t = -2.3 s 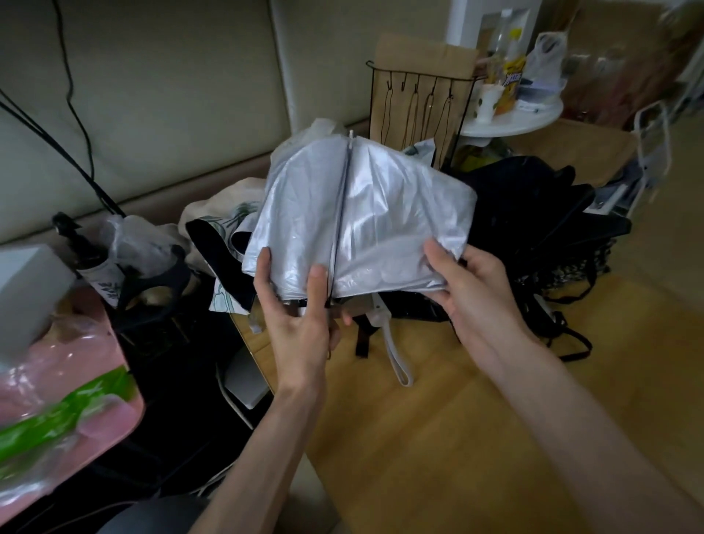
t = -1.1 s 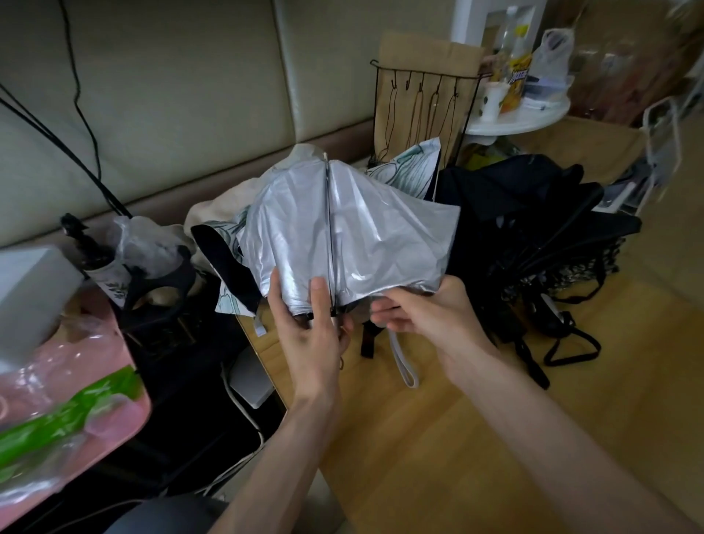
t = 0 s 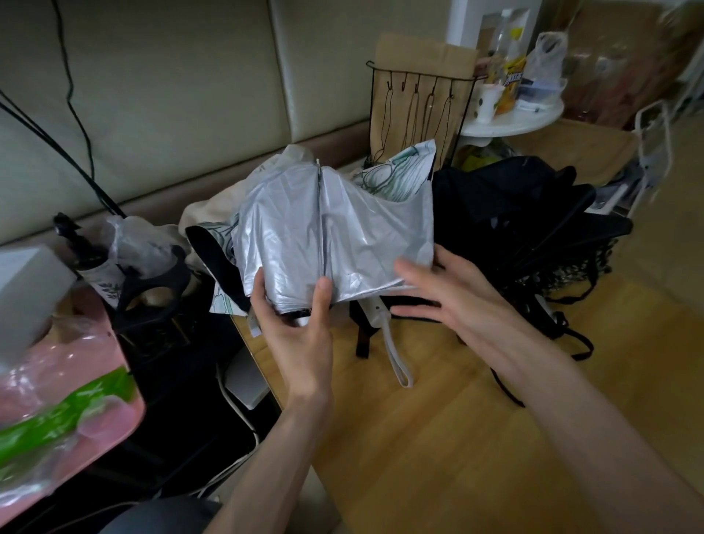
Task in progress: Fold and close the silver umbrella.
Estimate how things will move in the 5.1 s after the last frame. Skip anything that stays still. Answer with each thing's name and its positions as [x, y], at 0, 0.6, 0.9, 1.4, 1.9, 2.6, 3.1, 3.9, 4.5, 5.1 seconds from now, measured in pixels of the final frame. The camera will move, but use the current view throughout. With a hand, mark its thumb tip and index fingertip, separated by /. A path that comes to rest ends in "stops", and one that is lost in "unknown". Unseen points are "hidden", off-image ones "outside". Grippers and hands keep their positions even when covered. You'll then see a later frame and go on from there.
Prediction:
silver folding umbrella: [312, 235] [310, 242] [306, 246] [322, 251] [334, 252] [340, 257] [341, 258] [337, 248] [323, 232] [359, 223]
left hand: [327, 271]/[268, 264] [384, 296]/[298, 256] [332, 280]/[292, 259] [351, 300]/[287, 243] [362, 309]/[332, 273] [368, 315]/[340, 280] [371, 315]/[344, 280] [362, 310]/[334, 275] [324, 279]/[297, 257] [388, 333]/[330, 268]
right hand: [393, 268]/[394, 245] [348, 215]/[332, 222] [319, 221]/[307, 203] [285, 252]/[289, 190] [280, 231]/[254, 200] [288, 255]/[285, 247] [290, 268]/[303, 253] [307, 186]/[313, 169] [398, 187]/[422, 193] [343, 240]/[368, 225]

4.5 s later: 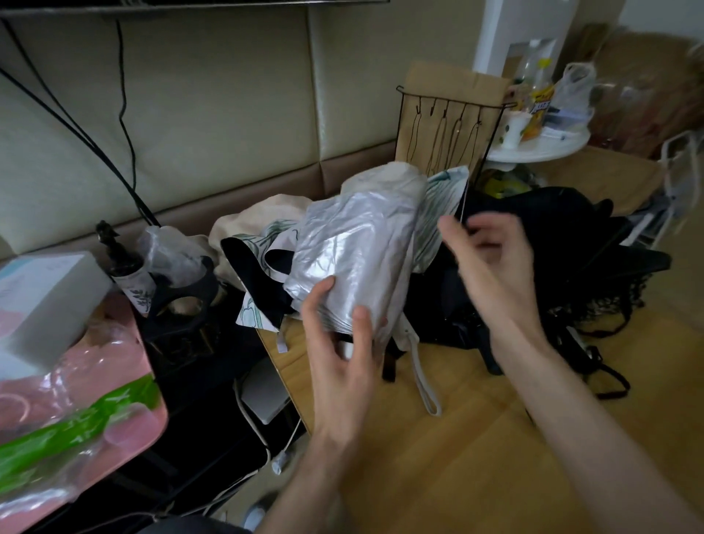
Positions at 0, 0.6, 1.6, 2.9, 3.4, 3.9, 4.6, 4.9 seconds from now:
silver folding umbrella: [363, 255] [397, 247] [355, 269] [356, 256] [351, 254] [354, 258] [349, 255] [357, 264]
left hand: [363, 302]/[335, 278] [423, 360]/[367, 291] [337, 298]/[341, 328] [339, 281]/[339, 300] [334, 282]/[338, 290] [344, 290]/[345, 295] [342, 293]/[346, 305] [368, 299]/[350, 308]
right hand: [441, 215]/[461, 221] [380, 263]/[405, 249] [452, 272]/[448, 246] [429, 306]/[424, 306] [436, 318]/[466, 258] [439, 300]/[450, 292] [450, 293]/[444, 268] [436, 269]/[436, 279]

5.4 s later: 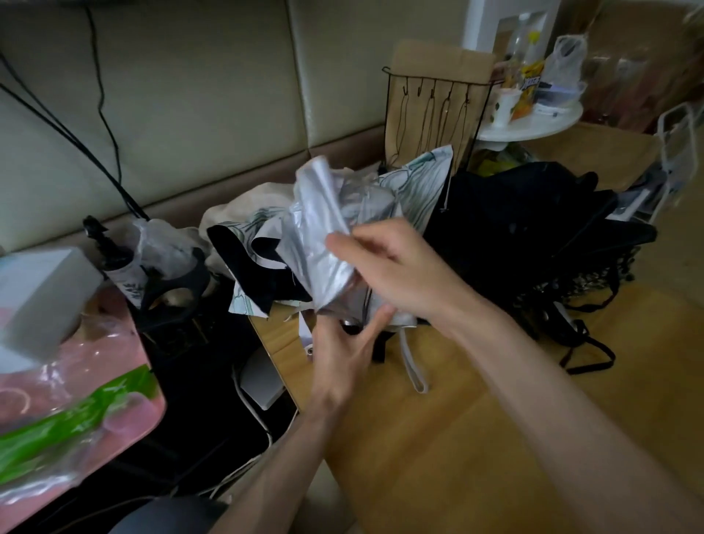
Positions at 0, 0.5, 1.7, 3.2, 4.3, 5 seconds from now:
silver folding umbrella: [336, 242] [329, 245] [358, 254] [375, 238] [386, 248] [391, 255]
left hand: [390, 298]/[369, 300] [369, 297]/[346, 302] [368, 324]/[331, 288] [397, 307]/[312, 250] [342, 278]/[328, 245] [307, 263]/[312, 250]
right hand: [332, 239]/[345, 275] [323, 205]/[363, 158] [329, 221]/[336, 196] [352, 251]/[360, 248] [370, 226]/[380, 221] [378, 239]/[383, 234]

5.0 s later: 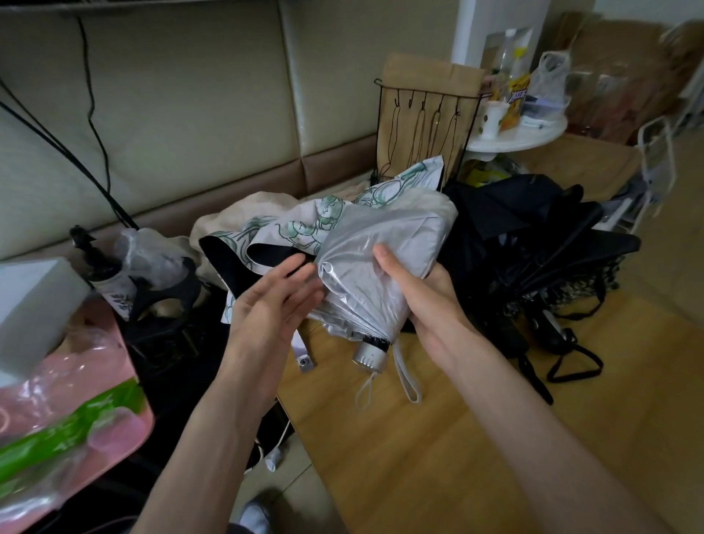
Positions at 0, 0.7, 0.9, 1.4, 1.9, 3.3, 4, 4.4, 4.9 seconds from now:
silver folding umbrella: [385, 266] [375, 273] [378, 272] [376, 268] [370, 268] [305, 219] [348, 243] [361, 279] [345, 239]
left hand: [301, 275]/[307, 261] [309, 272]/[321, 284] [308, 282]/[308, 268] [314, 285]/[306, 279] [299, 280]/[298, 266] [295, 259]/[290, 293] [367, 320]/[327, 257] [357, 290]/[348, 341] [310, 275]/[334, 301]
right hand: [372, 250]/[377, 245] [358, 261]/[376, 249] [366, 255]/[379, 247] [363, 253]/[378, 246] [359, 253]/[373, 247] [407, 261]/[407, 243] [400, 186]/[392, 169] [303, 231]/[295, 181] [369, 295]/[386, 312]

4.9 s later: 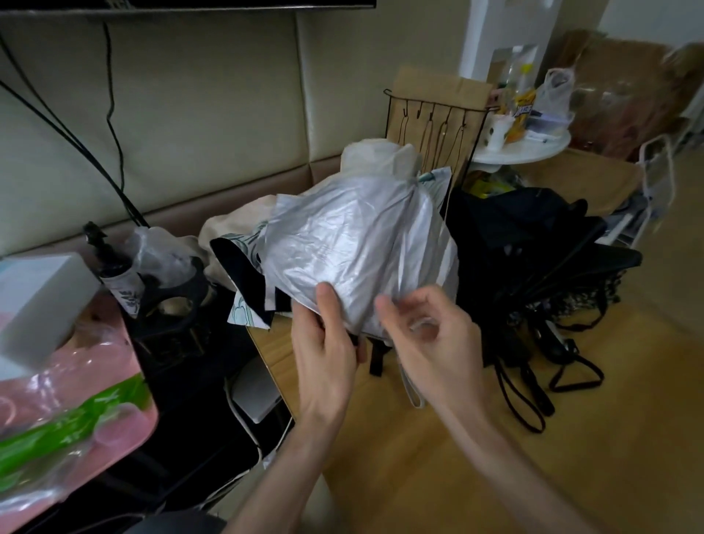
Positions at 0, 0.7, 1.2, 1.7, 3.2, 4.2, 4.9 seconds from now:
silver folding umbrella: [357, 244] [381, 231] [339, 232] [325, 240] [325, 270] [317, 288] [315, 285]
left hand: [323, 278]/[344, 304] [354, 282]/[325, 281] [370, 237]/[344, 231] [344, 236]/[315, 228] [365, 280]/[343, 265] [347, 269]/[335, 267] [353, 268]/[333, 264]
right hand: [379, 299]/[395, 316] [367, 261]/[379, 252] [344, 298]/[358, 253] [373, 324]/[376, 290] [386, 295]/[380, 314] [376, 309]/[369, 337] [364, 326]/[356, 323]

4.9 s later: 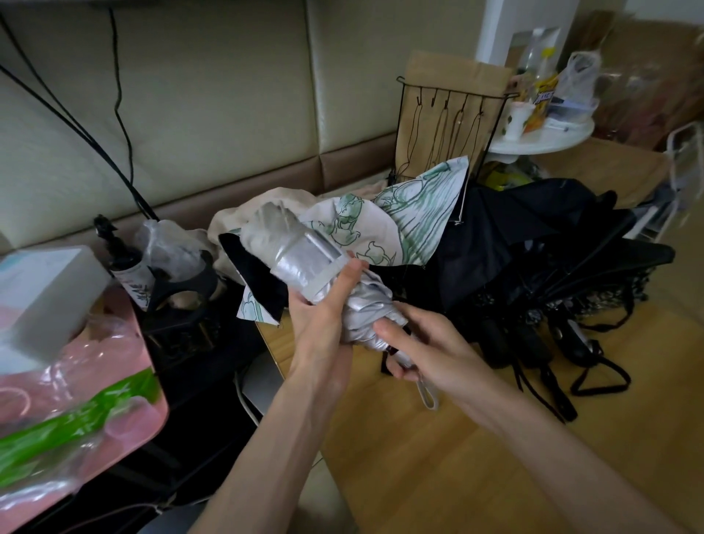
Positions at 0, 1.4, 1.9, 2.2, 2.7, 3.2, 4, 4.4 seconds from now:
silver folding umbrella: [324, 281] [369, 308] [382, 311] [379, 299] [361, 274] [374, 278] [379, 280] [393, 282]
left hand: [365, 264]/[344, 259] [384, 303]/[389, 275] [409, 306]/[408, 318] [398, 297]/[404, 308] [368, 269]/[387, 275] [386, 305]/[366, 291] [391, 313]/[368, 277] [418, 316]/[403, 281]
right hand: [375, 324]/[367, 321] [421, 273]/[411, 278] [431, 271]/[419, 275] [435, 272]/[425, 276] [437, 285]/[429, 288] [396, 289]/[390, 294] [386, 295]/[392, 294] [397, 291]/[392, 280]

